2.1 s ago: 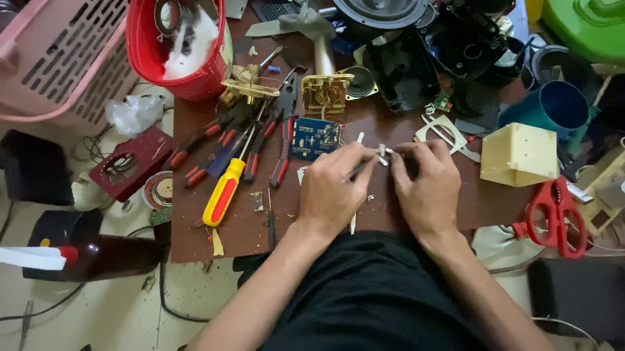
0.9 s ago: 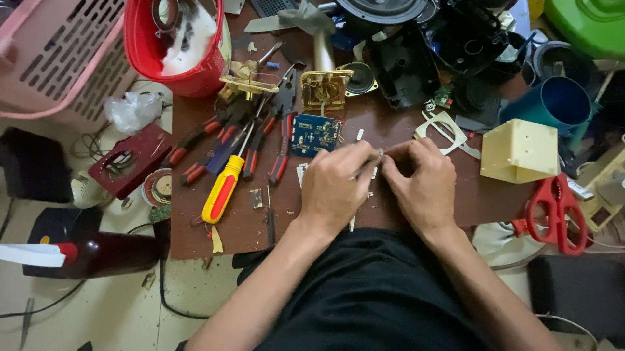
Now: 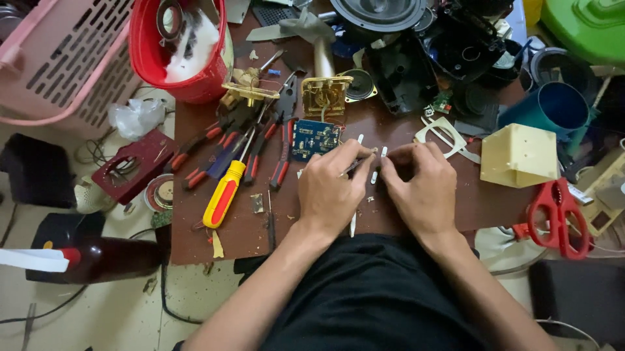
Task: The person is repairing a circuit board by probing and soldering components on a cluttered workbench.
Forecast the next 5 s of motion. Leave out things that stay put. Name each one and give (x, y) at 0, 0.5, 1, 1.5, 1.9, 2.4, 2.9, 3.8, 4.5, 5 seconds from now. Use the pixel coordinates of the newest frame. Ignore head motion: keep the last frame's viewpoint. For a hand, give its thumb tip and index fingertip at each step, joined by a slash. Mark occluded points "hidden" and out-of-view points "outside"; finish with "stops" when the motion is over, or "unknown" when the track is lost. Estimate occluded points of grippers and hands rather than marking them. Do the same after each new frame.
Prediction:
blue circuit board: (315, 140) (315, 140) (315, 140) (315, 140) (315, 140) (315, 140) (313, 140) (342, 163) stops
metal tweezers: (353, 167) (362, 166) (345, 172) (327, 178) (305, 187) (304, 187) (288, 190) (308, 180) (307, 184) (314, 170)
small brownish wad: (375, 150) (379, 156) (377, 156) (355, 155) (335, 159) (335, 159) (317, 155) hidden (327, 164) hidden
small white plastic piece: (384, 152) (383, 155) (382, 158) (380, 162) (380, 162) (372, 144) hidden hidden hidden hidden
left hand: (371, 157)/(372, 158) (378, 162)/(376, 161) (374, 162)/(376, 164) (358, 160)/(358, 163) (331, 165)/(330, 168) (332, 163)/(331, 166) (312, 158)/(309, 164) (330, 164)/(329, 167) (326, 166)/(325, 173) (332, 153)/(329, 159)
right hand: (386, 160)/(392, 156) (385, 161)/(386, 156) (385, 161)/(386, 156) (373, 185)/(373, 171) (373, 178)/(369, 164) (371, 171)/(371, 151) (326, 165)/(322, 115) (335, 186)/(356, 144) stops

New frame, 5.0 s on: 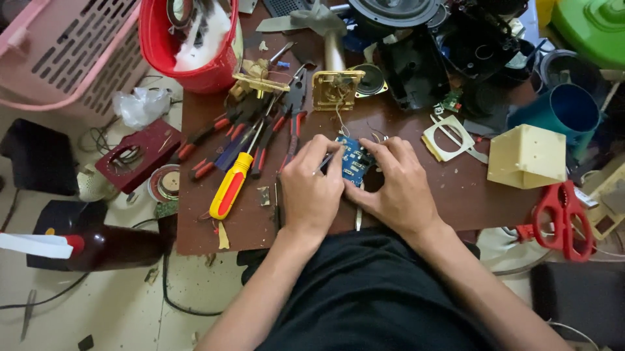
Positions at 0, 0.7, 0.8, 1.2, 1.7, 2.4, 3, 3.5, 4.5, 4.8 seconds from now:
metal tweezers: (324, 163) (325, 166) (321, 162) (336, 170) (325, 161) (323, 155) (321, 158) (325, 171) stops
left hand: (343, 146)/(341, 152) (343, 152)/(343, 158) (339, 146)/(339, 152) (352, 156)/(352, 160) (356, 150)/(354, 151) (350, 143)/(349, 146) (341, 146)/(340, 149) (353, 158)/(350, 161) (356, 159)/(355, 163) (348, 157)/(350, 160)
right hand: (342, 183)/(363, 141) (343, 181)/(364, 139) (341, 181)/(363, 139) (346, 182)/(364, 139) (347, 177)/(363, 135) (351, 176)/(367, 133) (352, 177)/(365, 134) (356, 175)/(366, 131) (353, 173)/(368, 131) (351, 173)/(367, 131)

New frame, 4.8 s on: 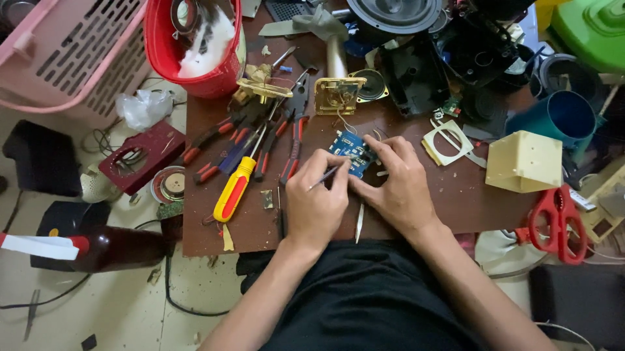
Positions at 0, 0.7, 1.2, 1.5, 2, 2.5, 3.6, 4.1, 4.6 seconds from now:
metal tweezers: (326, 176) (336, 181) (320, 178) (322, 179) (317, 179) (314, 175) (333, 180) (337, 191) (317, 175)
small brownish wad: hidden hidden (350, 164) (347, 162) (342, 159) (337, 155) hidden hidden (332, 153)
left hand: (345, 161)/(347, 165) (355, 166)/(358, 165) (345, 167)/(343, 170) (346, 166)/(345, 170) (338, 161)/(338, 166) (333, 161)/(335, 164) (353, 167)/(356, 176) (358, 171)/(358, 176) (330, 160)/(331, 166)

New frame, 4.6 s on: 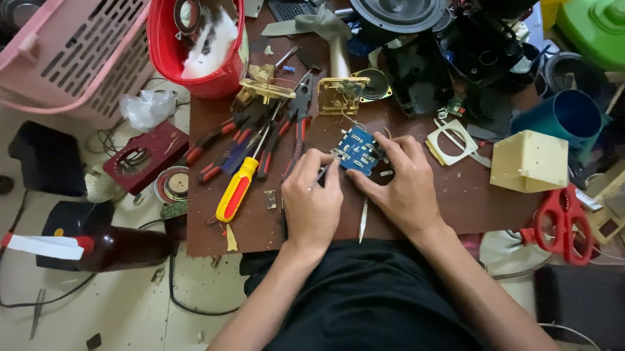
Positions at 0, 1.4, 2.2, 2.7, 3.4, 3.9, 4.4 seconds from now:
blue circuit board: (358, 150) (367, 146) (409, 128) (385, 138) (388, 138) (388, 138) (379, 159)
metal tweezers: (320, 175) (327, 180) (317, 147) (307, 139) (345, 188) (325, 167) (338, 177)
small brownish wad: (336, 153) (349, 159) (342, 127) stops
left hand: (334, 160)/(334, 166) (347, 163)/(346, 168) (338, 131)/(314, 117) (325, 139)/(324, 129) (363, 174)/(361, 174) (352, 162)/(342, 168) (361, 163)/(352, 163)
right hand: (352, 171)/(376, 133) (365, 163)/(368, 154) (432, 135)/(430, 129) (390, 146)/(394, 140) (366, 178)/(361, 163) (406, 155)/(430, 101) (361, 176)/(385, 137)

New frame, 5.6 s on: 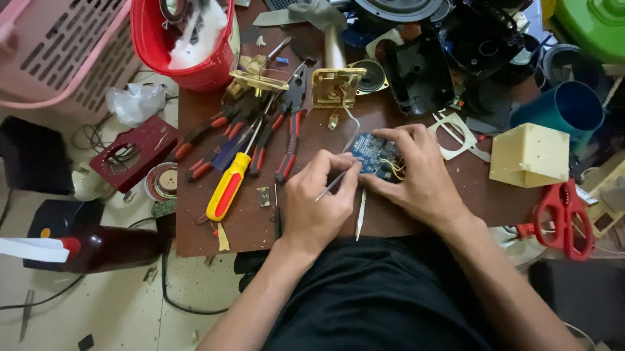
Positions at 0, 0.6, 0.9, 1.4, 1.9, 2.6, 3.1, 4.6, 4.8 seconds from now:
metal tweezers: (332, 184) (332, 182) (335, 184) (335, 183) (333, 181) (333, 183) (333, 184) (348, 196) (346, 195)
left hand: (360, 163)/(352, 170) (358, 163)/(352, 167) (356, 163)/(349, 168) (358, 163)/(352, 167) (354, 162)/(349, 170) (359, 162)/(353, 167) (358, 159)/(354, 167) (368, 171)/(362, 178) (364, 171)/(362, 178)
right hand: (367, 180)/(375, 129) (368, 174)/(378, 126) (368, 172)/(376, 124) (361, 174)/(377, 131) (361, 172)/(375, 133) stops

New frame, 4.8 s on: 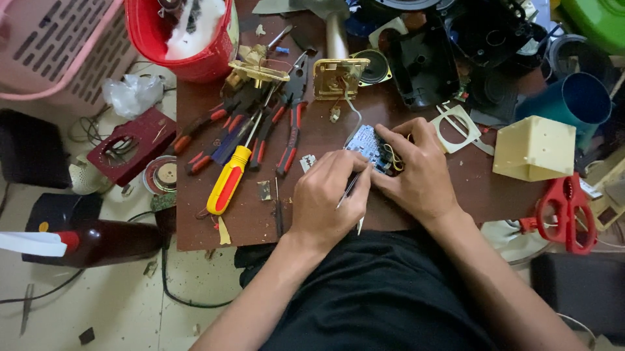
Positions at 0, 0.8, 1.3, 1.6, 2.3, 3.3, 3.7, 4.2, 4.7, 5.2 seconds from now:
blue circuit board: (368, 147) (403, 130) (398, 133) (397, 134) (405, 117) (374, 133) (370, 130) (368, 130) (375, 133) (371, 138)
right hand: (367, 163)/(378, 126) (437, 116)/(417, 155) (424, 114)/(414, 134) (419, 113)/(417, 135) (418, 130)/(415, 122) (383, 159)/(384, 144) (375, 162)/(381, 149) (376, 157)/(383, 120) (371, 164)/(397, 120) (371, 162)/(390, 126)

